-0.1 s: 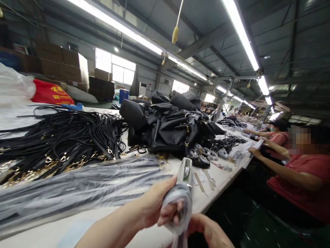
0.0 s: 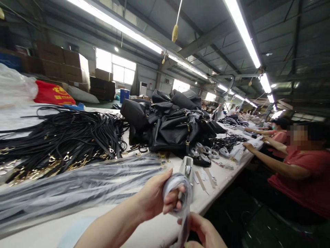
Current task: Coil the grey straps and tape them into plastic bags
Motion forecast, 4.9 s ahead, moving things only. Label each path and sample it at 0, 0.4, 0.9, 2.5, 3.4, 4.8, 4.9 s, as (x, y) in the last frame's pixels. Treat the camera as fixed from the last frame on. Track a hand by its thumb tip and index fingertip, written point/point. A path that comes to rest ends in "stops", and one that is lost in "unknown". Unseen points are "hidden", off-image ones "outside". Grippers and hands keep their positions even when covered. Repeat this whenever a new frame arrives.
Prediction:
grey strap in plastic sleeve: (179, 193) (176, 177) (192, 210) (188, 191) (179, 244) (180, 195) (181, 196)
white paper strip: hidden hidden hidden hidden (192, 182) (199, 177) (200, 175)
left hand: (174, 167)/(184, 193) (166, 161)/(181, 172) (198, 232)/(183, 218) (192, 200)/(197, 202) (199, 224)/(192, 246) (180, 175)/(185, 181) (180, 176)/(185, 182)

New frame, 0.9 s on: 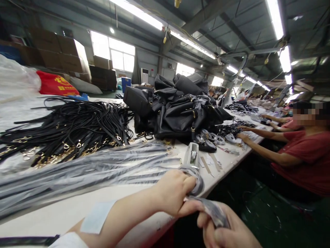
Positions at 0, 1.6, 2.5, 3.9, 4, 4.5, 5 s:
grey strap in plastic sleeve: (199, 189) (195, 173) (186, 217) (186, 177) (187, 177) (182, 173) (183, 180)
white paper strip: hidden hidden (199, 165) (204, 161) (205, 160) (198, 167) (189, 183)
left hand: (205, 209)/(189, 196) (199, 182)/(204, 183) (205, 201)/(198, 219) (186, 159)/(191, 164) (187, 160)/(192, 165) (183, 156)/(184, 166) (189, 164)/(191, 169)
right hand: (209, 227)/(196, 220) (191, 199)/(177, 206) (192, 213)/(188, 187) (206, 166)/(207, 167) (205, 166)/(207, 167) (208, 176)/(207, 176) (194, 183)/(198, 196)

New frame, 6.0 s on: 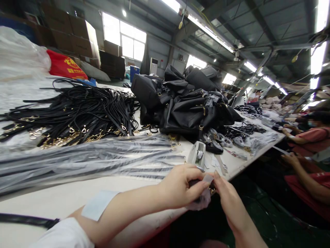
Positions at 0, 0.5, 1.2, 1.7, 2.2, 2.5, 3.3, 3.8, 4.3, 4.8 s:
grey strap in plastic sleeve: (200, 198) (202, 193) (197, 201) (198, 200) (201, 203) (201, 205) (202, 207) (201, 208) (204, 194) (199, 180)
white paper strip: (208, 179) (208, 186) (201, 195) (205, 193) (207, 194) (205, 197) (207, 201) (206, 202) (206, 192) (203, 181)
left hand: (208, 185)/(202, 192) (206, 193)/(207, 196) (208, 191)/(198, 181) (207, 189)/(200, 182) (205, 195)/(200, 187) (203, 193)/(200, 181) (205, 198)/(202, 184) (203, 200)/(202, 188) (202, 191)/(199, 181) (198, 180)/(196, 177)
right hand: (211, 175)/(201, 180) (205, 179)/(201, 180) (202, 183)/(197, 187) (206, 187)/(201, 180) (205, 182)/(202, 185) (207, 193)/(202, 194) (207, 162)/(204, 166) (201, 165)/(198, 169) (203, 178)/(200, 185) (222, 183)/(217, 183)

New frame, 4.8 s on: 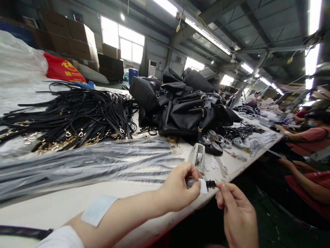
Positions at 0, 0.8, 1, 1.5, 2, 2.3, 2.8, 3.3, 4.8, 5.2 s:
grey strap in plastic sleeve: (199, 185) (198, 184) (198, 184) (198, 186) (199, 187) (200, 186) (198, 182) (198, 180) (198, 177) (197, 176)
white paper strip: (203, 186) (203, 185) (203, 184) (204, 187) (204, 188) (204, 187) (202, 182) (203, 180) (206, 178) (205, 177)
left hand: (198, 185)/(196, 181) (197, 184)/(196, 181) (197, 185)/(196, 181) (197, 185)/(197, 183) (198, 187)/(199, 184) (199, 184)/(208, 184) (197, 181)/(206, 178) (197, 179)/(205, 175) (203, 180)/(205, 169) (200, 182)/(203, 169)
right hand: (222, 186)/(217, 187) (203, 195)/(199, 208) (203, 194)/(201, 211) (203, 196)/(201, 210) (203, 197)/(203, 215) (203, 193)/(199, 206) (202, 193)/(198, 207) (200, 185)/(196, 199) (206, 189)/(201, 203) (205, 187)/(200, 203)

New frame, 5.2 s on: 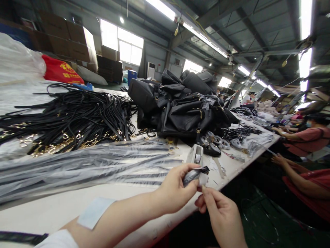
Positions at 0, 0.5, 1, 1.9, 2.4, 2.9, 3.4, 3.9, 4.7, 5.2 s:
grey strap in plastic sleeve: (195, 177) (196, 179) (198, 183) (190, 185) (192, 177) (193, 170) (182, 159) (183, 160) (194, 177) (193, 173)
white paper strip: (203, 178) (204, 181) (204, 185) (195, 179) (195, 174) (187, 162) (180, 150) (184, 156) (196, 178) (195, 173)
left hand: (198, 183)/(201, 170) (197, 185)/(202, 172) (203, 189)/(206, 176) (197, 178)/(204, 175) (195, 171)/(198, 167) (199, 183)/(206, 172) (181, 146)/(182, 145) (185, 152)/(187, 150) (194, 175)/(200, 170) (194, 171)/(199, 167)
right hand: (203, 188)/(198, 205) (219, 187)/(219, 182) (210, 186)/(208, 187) (204, 187)/(196, 181) (207, 196)/(199, 191) (203, 189)/(197, 193) (199, 166)/(199, 173) (198, 181)/(198, 186) (198, 183)/(200, 196) (194, 180)/(192, 183)

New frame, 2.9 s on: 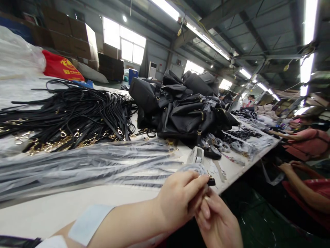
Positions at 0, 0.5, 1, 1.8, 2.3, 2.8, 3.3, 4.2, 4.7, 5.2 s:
grey strap in plastic sleeve: (196, 174) (185, 162) (185, 163) (196, 181) (195, 177) (205, 180) (222, 174) (243, 153) hidden hidden
white paper strip: (190, 165) (182, 153) (186, 159) (198, 182) (197, 177) (209, 181) (223, 185) hidden hidden hidden
left hand: (203, 189)/(210, 177) (184, 149)/(185, 148) (188, 155)/(189, 152) (196, 179)/(202, 175) (197, 176)/(202, 172) (208, 200)/(217, 195) (182, 159)/(184, 160) (172, 145)/(174, 149) unknown
right hand: (206, 195)/(200, 199) (200, 169)/(200, 176) (199, 185)/(198, 190) (200, 187)/(202, 201) (197, 185)/(193, 188) (206, 195)/(204, 189) (234, 189)/(229, 171) (234, 158)/(240, 157) (200, 134)/(201, 132) (221, 155)/(218, 152)

